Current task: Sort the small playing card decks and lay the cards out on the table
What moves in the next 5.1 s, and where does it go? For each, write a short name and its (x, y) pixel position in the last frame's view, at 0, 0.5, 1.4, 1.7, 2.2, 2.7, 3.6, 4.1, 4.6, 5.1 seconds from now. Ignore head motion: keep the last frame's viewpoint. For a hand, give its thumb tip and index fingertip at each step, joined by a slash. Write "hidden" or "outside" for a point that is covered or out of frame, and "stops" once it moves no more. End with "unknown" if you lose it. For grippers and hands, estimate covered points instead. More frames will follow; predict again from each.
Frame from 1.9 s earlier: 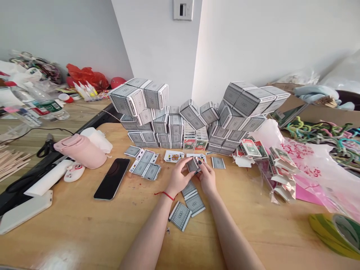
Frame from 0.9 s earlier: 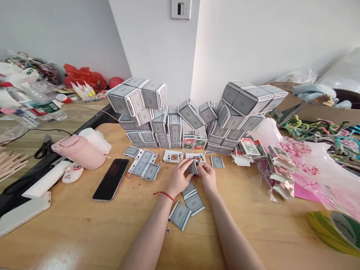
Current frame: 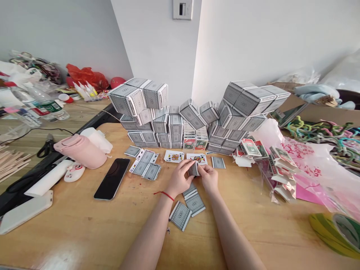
left hand: (193, 176)/(197, 162) (195, 177)/(196, 162) (195, 176)/(194, 161) (194, 174)/(191, 160) (193, 173)/(191, 160) (193, 171)/(189, 159) (187, 165)/(185, 162) (190, 167)/(190, 168) (191, 168)/(192, 164) (193, 171)/(194, 173)
right hand: (198, 165)/(198, 170) (197, 167)/(196, 171) (196, 168)/(195, 174) (197, 167)/(193, 172) (194, 170)/(193, 176) (196, 169)/(193, 171) (192, 170)/(191, 164) (194, 171)/(192, 168) (196, 169)/(196, 171) (196, 168)/(194, 173)

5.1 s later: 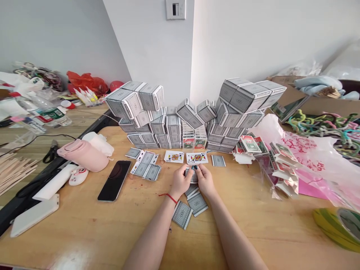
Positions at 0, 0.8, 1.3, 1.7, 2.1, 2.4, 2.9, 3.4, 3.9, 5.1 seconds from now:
left hand: (193, 170)/(194, 173) (192, 167)/(187, 179) (193, 167)/(188, 179) (195, 171)/(190, 181) (196, 171)/(190, 180) (195, 170)/(188, 180) (188, 166)/(189, 172) (186, 164)/(187, 176) (194, 168)/(190, 178) (179, 166)/(182, 158)
right hand: (196, 167)/(194, 173) (195, 167)/(194, 173) (195, 166)/(194, 172) (200, 165)/(198, 170) (198, 165)/(196, 170) (199, 164)/(197, 170) (197, 165)/(195, 171) (199, 164)/(198, 171) (200, 162)/(199, 170) (205, 165)/(200, 159)

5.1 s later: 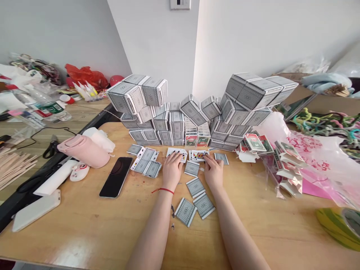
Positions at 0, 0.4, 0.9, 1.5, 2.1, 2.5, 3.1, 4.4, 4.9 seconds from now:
spade face playing card: (199, 155) (198, 155) (200, 155) (193, 154) (193, 157) (193, 162) (192, 164) stops
black-suit face playing card: (177, 154) (177, 154) (176, 153) (181, 153) (186, 156) (186, 161) (186, 162) hidden hidden
left hand: (181, 163)/(184, 156) (185, 162)/(184, 156) (176, 159)/(177, 154) (191, 166)/(195, 163) (188, 160)/(190, 161) (186, 159)/(184, 167) (187, 160)/(181, 170) stops
right hand: (208, 163)/(202, 157) (207, 162)/(202, 158) (210, 161)/(207, 159) (199, 163)/(199, 155) (200, 163)/(203, 154) (199, 162)/(197, 160) (197, 165)/(198, 160) stops

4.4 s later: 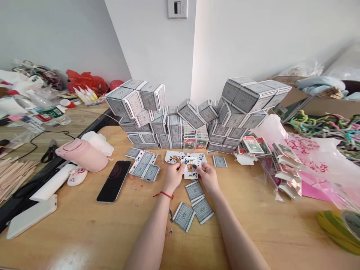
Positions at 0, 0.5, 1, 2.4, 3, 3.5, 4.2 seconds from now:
left hand: (186, 164)/(179, 174) (186, 164)/(179, 174) (181, 162)/(180, 173) (184, 166)/(187, 170) (189, 168)/(190, 166) (190, 166)/(189, 168) (186, 165)/(184, 171)
right hand: (196, 167)/(195, 164) (195, 167)/(195, 165) (196, 166)/(196, 164) (198, 167)/(198, 167) (197, 168)/(197, 169) (197, 168)/(198, 170) (195, 168)/(198, 172)

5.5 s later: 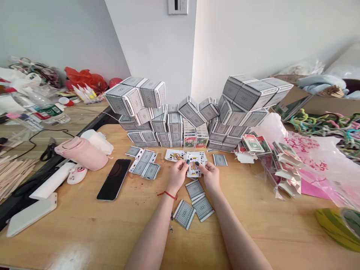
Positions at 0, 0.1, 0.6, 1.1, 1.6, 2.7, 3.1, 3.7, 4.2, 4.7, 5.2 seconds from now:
left hand: (189, 163)/(188, 169) (189, 164)/(188, 169) (187, 164)/(187, 168) (187, 164)/(188, 168) (190, 166)/(190, 171) (196, 171)/(199, 169) (189, 166)/(190, 170) (191, 167)/(192, 170) (190, 167)/(192, 169) (185, 164)/(187, 166) (188, 165)/(189, 171)
right hand: (198, 164)/(200, 168) (198, 165)/(200, 168) (199, 163)/(197, 164) (200, 163)/(197, 162) (201, 164)/(199, 164) (206, 164)/(203, 164) (201, 166)/(199, 159) (202, 166)/(200, 161) (200, 167)/(199, 162) (200, 165)/(197, 164) (198, 167)/(199, 169)

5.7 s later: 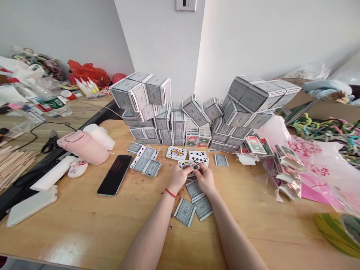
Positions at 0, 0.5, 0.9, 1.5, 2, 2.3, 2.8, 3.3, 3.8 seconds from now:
spade face playing card: (188, 165) (183, 164) (190, 166) (193, 163) (194, 163) (193, 167) (193, 169) (194, 171) (195, 174)
left hand: (197, 166)/(196, 164) (191, 163)/(191, 164) (186, 159)/(190, 159) (189, 162)/(187, 155) (189, 162)/(188, 155) (189, 162)/(189, 159) (189, 163)/(190, 160) (189, 164)/(191, 163) (190, 166)/(195, 168)
right hand: (194, 169)/(197, 172) (191, 170)/(195, 175) (194, 166)/(197, 170) (199, 164)/(199, 160) (200, 163)/(200, 158) (199, 164)/(200, 161) (199, 165)/(197, 161) (198, 165)/(197, 163) (200, 163)/(199, 166)

